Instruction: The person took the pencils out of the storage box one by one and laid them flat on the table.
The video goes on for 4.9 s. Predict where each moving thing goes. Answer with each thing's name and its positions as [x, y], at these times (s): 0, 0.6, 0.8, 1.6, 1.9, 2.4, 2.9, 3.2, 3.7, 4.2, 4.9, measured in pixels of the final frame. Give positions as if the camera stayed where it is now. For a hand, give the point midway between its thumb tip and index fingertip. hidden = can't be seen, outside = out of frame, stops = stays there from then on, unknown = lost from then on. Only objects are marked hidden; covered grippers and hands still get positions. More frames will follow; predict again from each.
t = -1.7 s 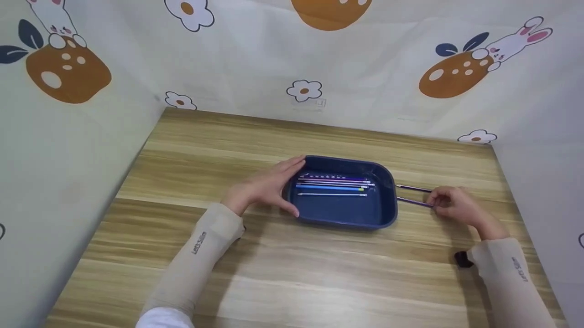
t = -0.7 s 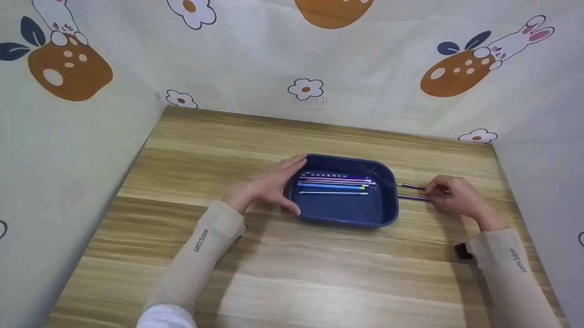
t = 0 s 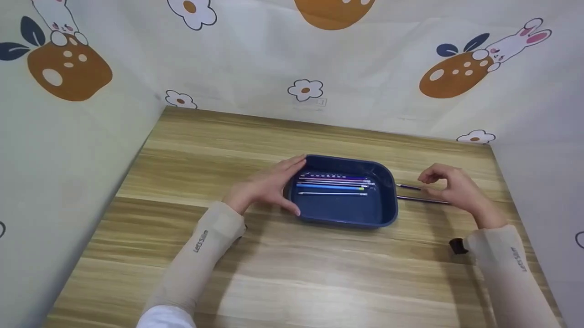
right hand: [418, 188] [403, 174] [395, 171] [358, 168] [344, 166] [331, 168] [323, 183] [321, 191] [320, 196] stops

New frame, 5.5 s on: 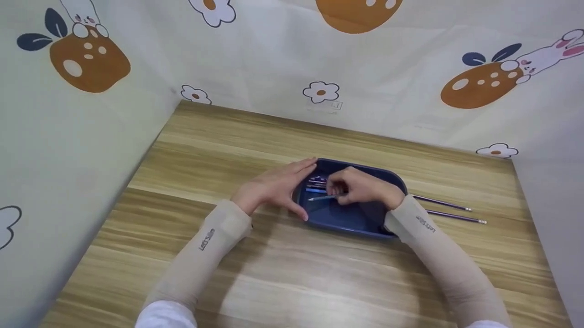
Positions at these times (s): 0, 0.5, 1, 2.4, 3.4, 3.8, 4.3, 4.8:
teal pencil with silver end: [342, 195] [346, 188] [367, 187] [432, 193] [444, 194] stops
right hand: [330, 199] [335, 191] [350, 187] [416, 190] [430, 193] stops

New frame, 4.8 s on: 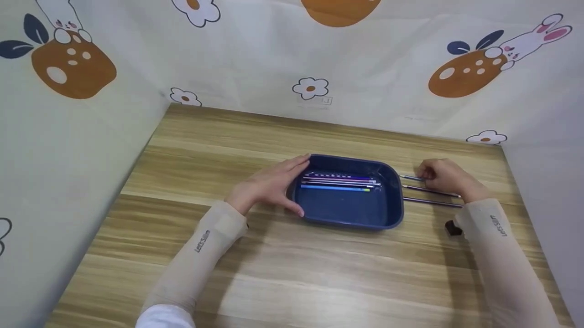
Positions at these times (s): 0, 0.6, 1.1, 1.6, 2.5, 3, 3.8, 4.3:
right hand: [421, 182] [422, 178] [413, 171] [404, 165] [372, 156] [357, 157] [337, 164] [331, 177]

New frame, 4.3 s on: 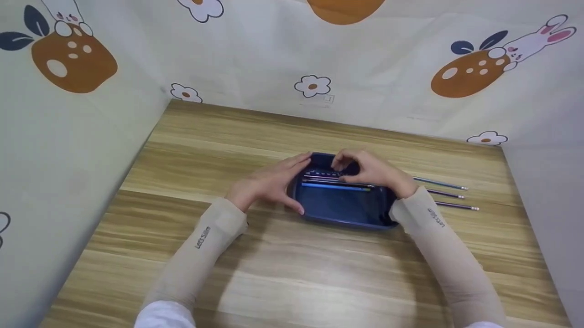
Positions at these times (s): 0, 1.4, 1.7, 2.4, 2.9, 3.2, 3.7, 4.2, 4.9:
bright blue pencil with yellow end: [337, 187] [335, 189] [336, 192] [337, 190] [340, 185] [346, 181] [362, 179] [384, 179] [410, 183]
right hand: [332, 176] [325, 192] [325, 194] [327, 192] [331, 188] [337, 183] [353, 182] [375, 181] [400, 186]

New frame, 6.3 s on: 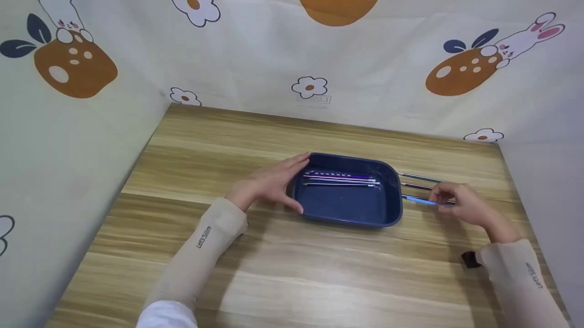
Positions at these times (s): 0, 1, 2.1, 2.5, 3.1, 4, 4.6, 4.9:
bright blue pencil with yellow end: [440, 204] [438, 209] [435, 211] [430, 211] stops
right hand: [431, 209] [430, 214] [427, 208] [423, 202] [417, 195] [408, 184] [391, 171] [381, 164]

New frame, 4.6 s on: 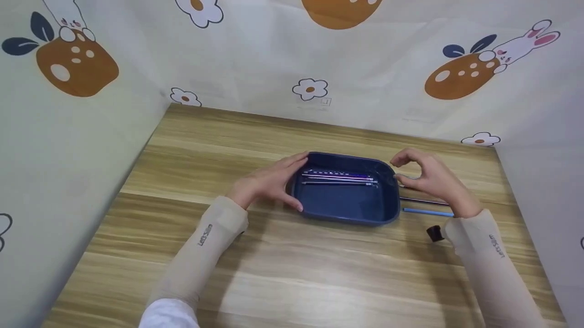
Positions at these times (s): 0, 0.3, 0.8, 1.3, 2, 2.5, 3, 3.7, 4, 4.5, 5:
right hand: [390, 173] [381, 166] [359, 157] [339, 152] [326, 168] [321, 178] [320, 182] [317, 187] stops

